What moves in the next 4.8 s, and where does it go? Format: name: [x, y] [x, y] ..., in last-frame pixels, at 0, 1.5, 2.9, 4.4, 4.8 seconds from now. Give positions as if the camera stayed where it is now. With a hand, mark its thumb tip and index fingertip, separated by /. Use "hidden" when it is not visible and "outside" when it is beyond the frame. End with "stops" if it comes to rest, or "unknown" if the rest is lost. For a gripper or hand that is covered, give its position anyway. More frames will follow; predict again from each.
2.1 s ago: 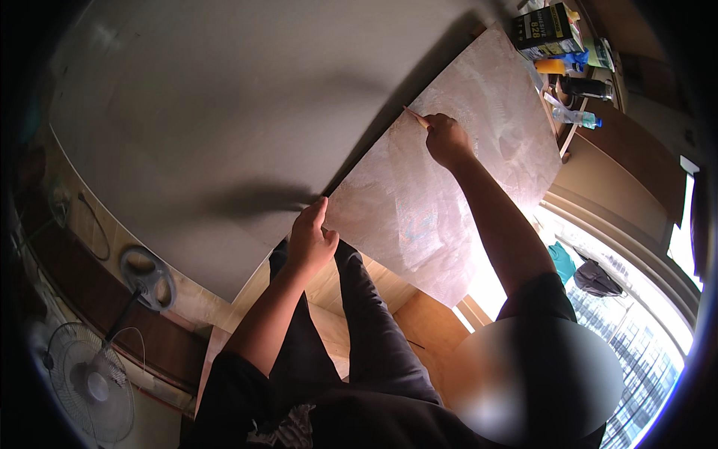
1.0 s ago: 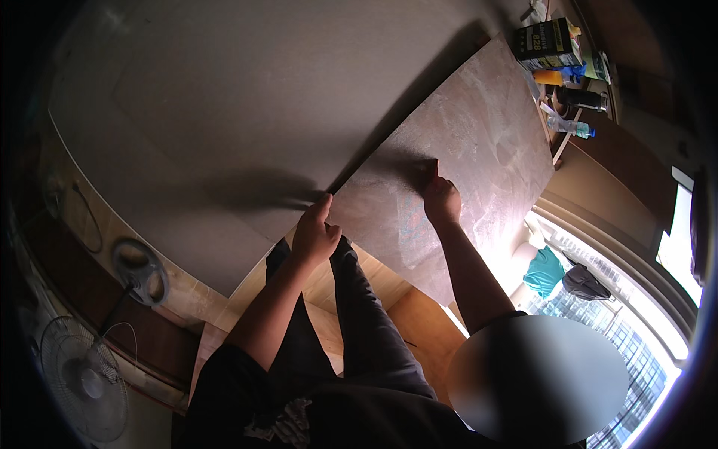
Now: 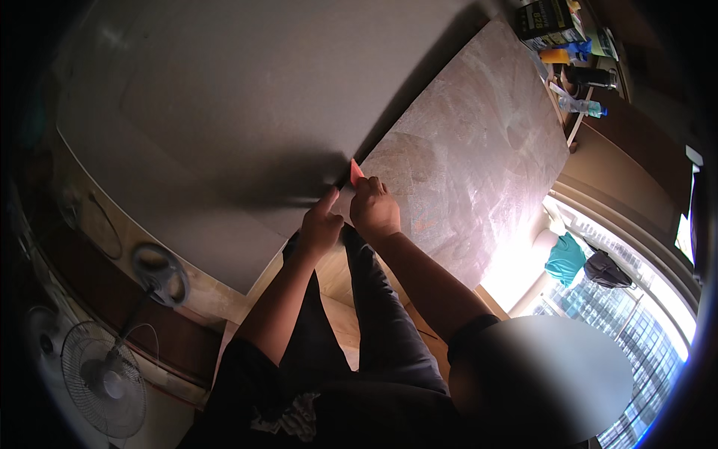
red plastic glue spreader: [357, 173] [414, 80] [415, 120] [421, 235] [463, 213]
left hand: [337, 216]/[333, 189] [344, 219]/[332, 190] [337, 220]/[332, 187] [328, 218]/[325, 206] [332, 220]/[331, 208]
right hand: [365, 194]/[367, 187] [422, 82]/[427, 92] [427, 135]/[422, 129] [435, 254]/[420, 240] [455, 229]/[456, 221]

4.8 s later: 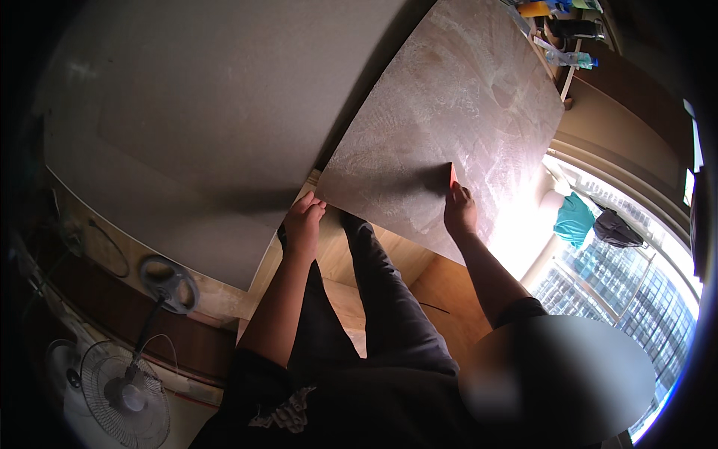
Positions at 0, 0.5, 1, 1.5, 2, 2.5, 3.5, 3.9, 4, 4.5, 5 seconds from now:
square brown laminate sheet: [451, 128] [451, 128] [451, 128] [451, 128] [453, 119] [419, 117] [226, 74] [212, 74] [208, 72] [173, 72] [161, 80]
red plastic glue spreader: [453, 177] [361, 209] [416, 221] [498, 238] [492, 221] [486, 232] [314, 202] [308, 204] [310, 206] [291, 199] [285, 200]
left hand: [315, 204]/[314, 192] [302, 203]/[307, 192] [310, 202]/[304, 191] [320, 152]/[305, 142] [377, 77]/[357, 65] [332, 72]/[311, 70] [107, 49]/[102, 59] [88, 52]/[90, 60] [76, 54]/[82, 62] unknown
right hand: [447, 195]/[448, 187] [378, 226]/[375, 215] [432, 226]/[428, 217] [505, 228]/[497, 236] [496, 215]/[492, 222] [500, 214]/[489, 221] [326, 170]/[319, 180] [317, 174]/[311, 186] [318, 175]/[312, 187] [301, 175]/[292, 185] [295, 181]/[292, 180]

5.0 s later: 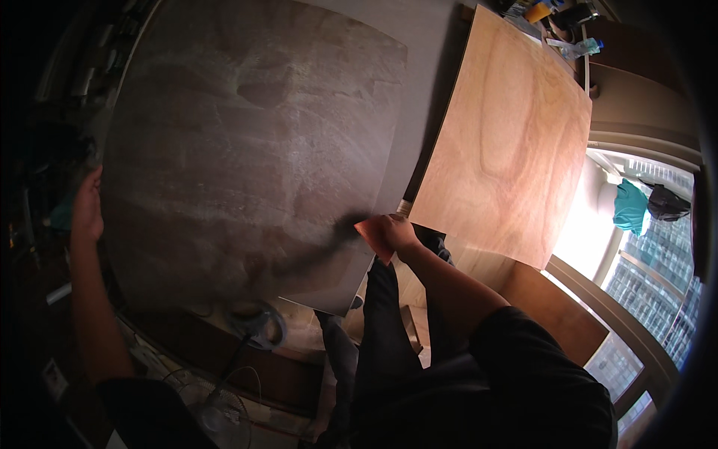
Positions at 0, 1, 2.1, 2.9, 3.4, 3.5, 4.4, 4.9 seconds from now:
square brown laminate sheet: [249, 146] [253, 153] [251, 171] [268, 196] [253, 193] [252, 199] [313, 203] [621, 172]
red plastic glue spreader: [375, 238] [431, 189] stops
left hand: [94, 172]/[107, 169] [123, 168]/[124, 175] [135, 163]/[136, 167] [143, 185]/[149, 192] [120, 195]/[128, 201] [113, 200]/[123, 205] [49, 349]/[55, 292] unknown
right hand: [382, 222]/[378, 221] [372, 248]/[368, 240] [383, 287]/[380, 271] [410, 252]/[405, 239] [419, 235]/[408, 230] [421, 237]/[409, 231] [533, 246]/[520, 228] [626, 267]/[621, 257]

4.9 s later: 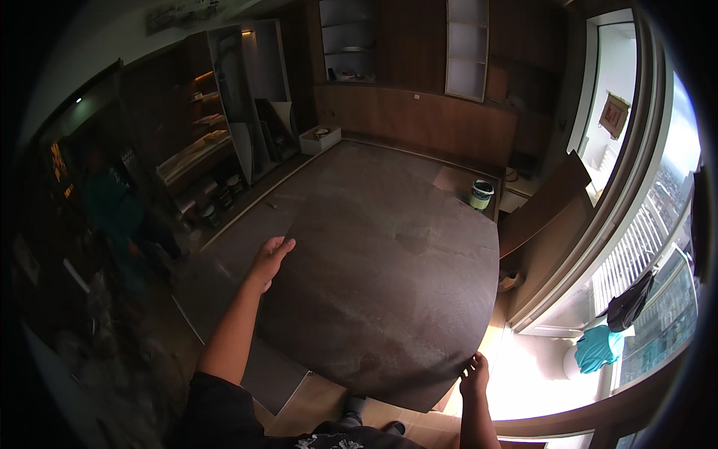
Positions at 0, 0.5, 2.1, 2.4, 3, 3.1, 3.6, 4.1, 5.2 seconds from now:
square brown laminate sheet: [387, 286] [466, 296] [460, 300] [464, 301] [482, 300] [484, 296] [501, 298] [567, 282] [641, 277]
left hand: [291, 241]/[283, 240] [372, 253]/[365, 248] [365, 268]/[360, 259] [370, 267]/[367, 258] [368, 270]/[364, 261] [364, 270]/[362, 259] [370, 247]/[370, 236] [513, 188]/[497, 181] [650, 177]/[645, 170]
right hand: [477, 355]/[473, 353] [537, 382]/[533, 378] [553, 370]/[544, 368] [555, 375]/[546, 371] [544, 389]/[538, 384] [542, 389]/[537, 384] [537, 391]/[533, 385] [570, 387]/[565, 381] [607, 373]/[603, 366]

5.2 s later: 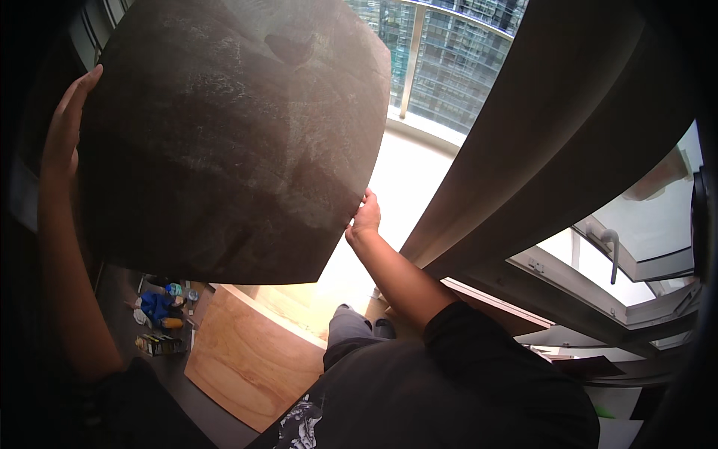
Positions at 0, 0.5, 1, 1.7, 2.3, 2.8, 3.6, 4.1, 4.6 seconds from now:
square brown laminate sheet: [247, 123] [317, 66] [368, 50] [416, 50] [415, 45] [413, 45] [379, 33] [352, 58] [440, 57]
right hand: [370, 190]/[357, 191] [359, 180]/[352, 188] [384, 158]/[372, 163] [385, 154]/[377, 159] [399, 159]/[390, 163] [401, 159]/[392, 163] [392, 156]/[388, 157] [417, 140]/[410, 140] [492, 117]/[489, 125]

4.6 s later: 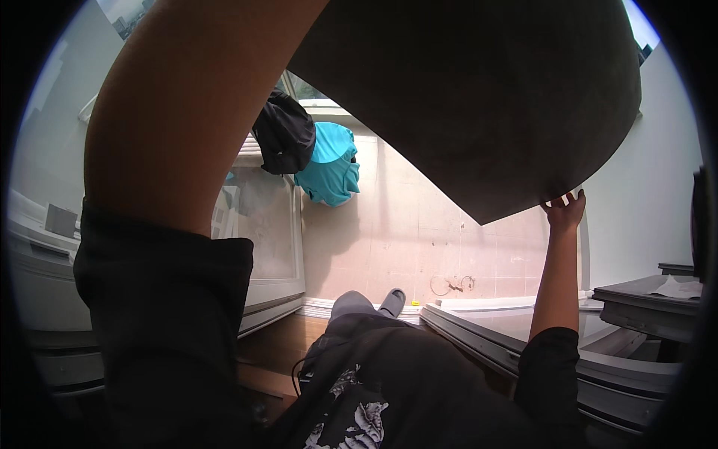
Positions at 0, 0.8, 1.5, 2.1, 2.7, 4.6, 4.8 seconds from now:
square brown laminate sheet: [494, 79] [509, 84] [513, 140] [488, 161] [480, 166] [485, 175] [485, 175]
right hand: [578, 191]/[566, 188] [560, 180]/[550, 178] [533, 225]/[527, 224] [493, 220]/[484, 227] [476, 221]/[468, 225] [472, 193]/[465, 200] [492, 145]/[489, 156]

